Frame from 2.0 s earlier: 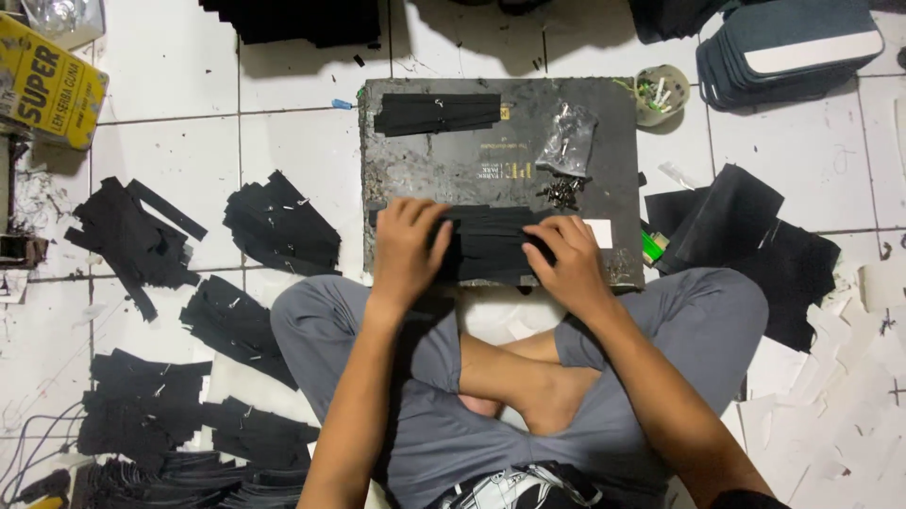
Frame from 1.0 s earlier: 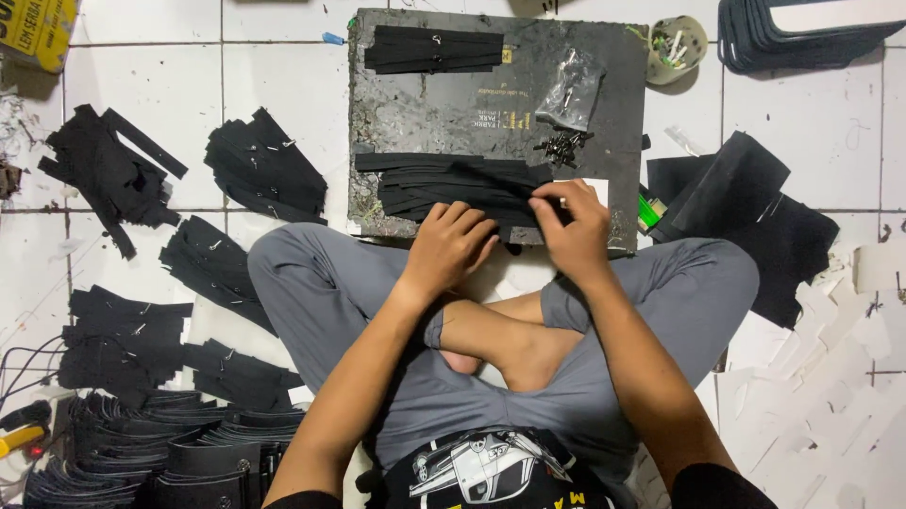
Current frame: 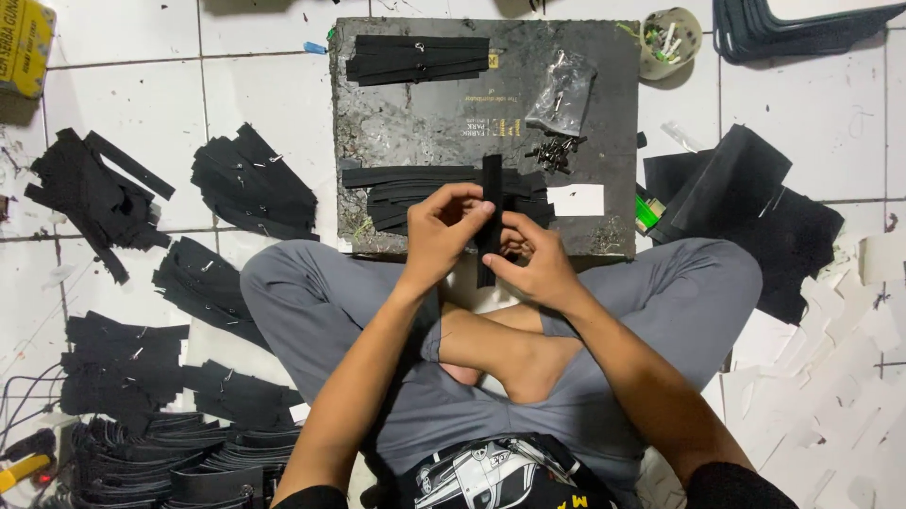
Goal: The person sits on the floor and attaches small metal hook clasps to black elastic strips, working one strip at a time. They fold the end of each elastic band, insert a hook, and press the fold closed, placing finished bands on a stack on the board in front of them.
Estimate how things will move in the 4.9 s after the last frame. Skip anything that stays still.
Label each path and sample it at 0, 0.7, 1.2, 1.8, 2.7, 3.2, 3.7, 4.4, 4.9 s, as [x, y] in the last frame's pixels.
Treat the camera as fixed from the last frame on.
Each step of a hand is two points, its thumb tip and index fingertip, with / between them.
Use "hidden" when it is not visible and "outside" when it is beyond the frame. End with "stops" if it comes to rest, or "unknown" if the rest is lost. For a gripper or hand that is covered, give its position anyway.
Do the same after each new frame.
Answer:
black elastic strip: [490, 221] [509, 235] [502, 248] [506, 243] [509, 237] [535, 226] [535, 225] [487, 230] [498, 233]
small metal hook clasp: hidden hidden hidden hidden hidden [566, 153] [584, 136] [539, 192] [517, 206]
left hand: [491, 207]/[485, 194] [499, 233]/[502, 228] [496, 230]/[499, 234] [501, 237]/[500, 230] [495, 228]/[495, 226] [527, 220]/[526, 218] [520, 217]/[522, 218] [468, 214]/[469, 211] [485, 221]/[485, 220]
right hand: [488, 260]/[490, 215] [520, 225]/[522, 213] [511, 238]/[511, 226] [515, 227]/[513, 219] [520, 223]/[518, 214] [566, 162]/[573, 153] [590, 151]/[585, 145] [550, 198]/[545, 187] [529, 206]/[528, 195]

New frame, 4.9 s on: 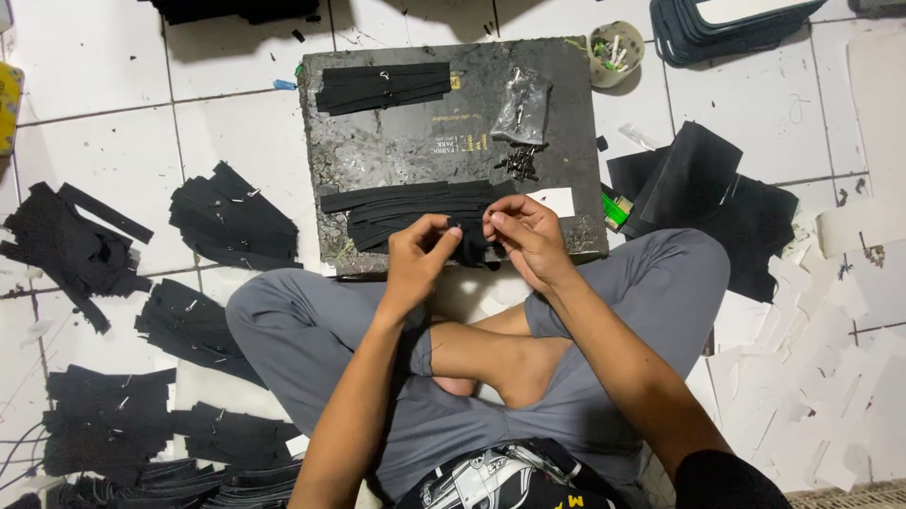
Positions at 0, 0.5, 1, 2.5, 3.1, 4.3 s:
left hand: [456, 234]/[456, 232] [464, 235]/[465, 237] [464, 234]/[464, 234] [470, 230]/[472, 235] [472, 235]/[472, 242] [477, 239]/[481, 240]
right hand: [497, 216]/[495, 205] [490, 223]/[490, 209] [492, 224]/[487, 216] [487, 227]/[485, 220] [486, 227]/[477, 229] [480, 232]/[479, 220]

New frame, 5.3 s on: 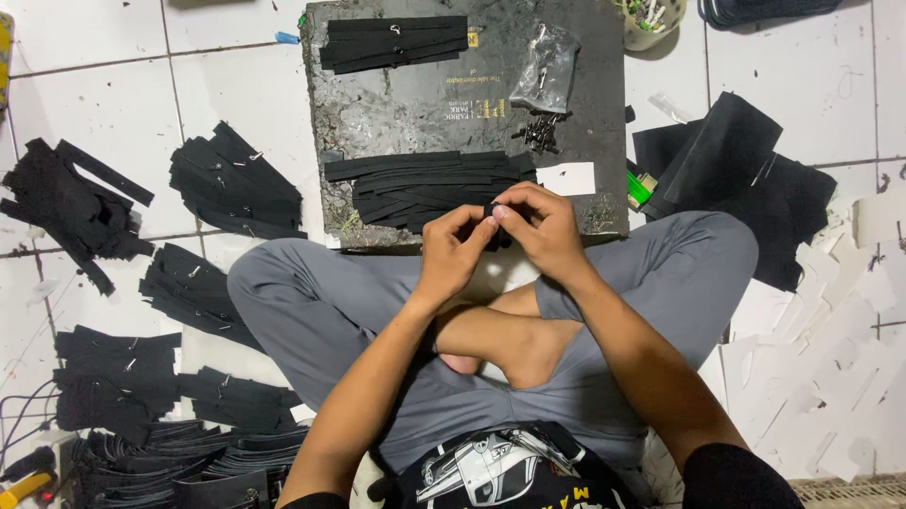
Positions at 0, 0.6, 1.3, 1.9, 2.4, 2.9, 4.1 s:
black elastic strip: [497, 229] [496, 231] [499, 228] [496, 228] [490, 222] [468, 212] [460, 216]
left hand: [491, 220]/[497, 225] [492, 221]/[498, 226] [491, 218]/[495, 217] [490, 218]/[494, 217] [476, 211]/[479, 199] [449, 198]/[453, 197] [431, 196]/[433, 192]
right hand: [497, 211]/[496, 206] [496, 214]/[496, 209] [495, 212]/[497, 206] [497, 208]/[498, 204] [496, 207]/[498, 201] [478, 227]/[480, 224] [479, 232]/[471, 228]

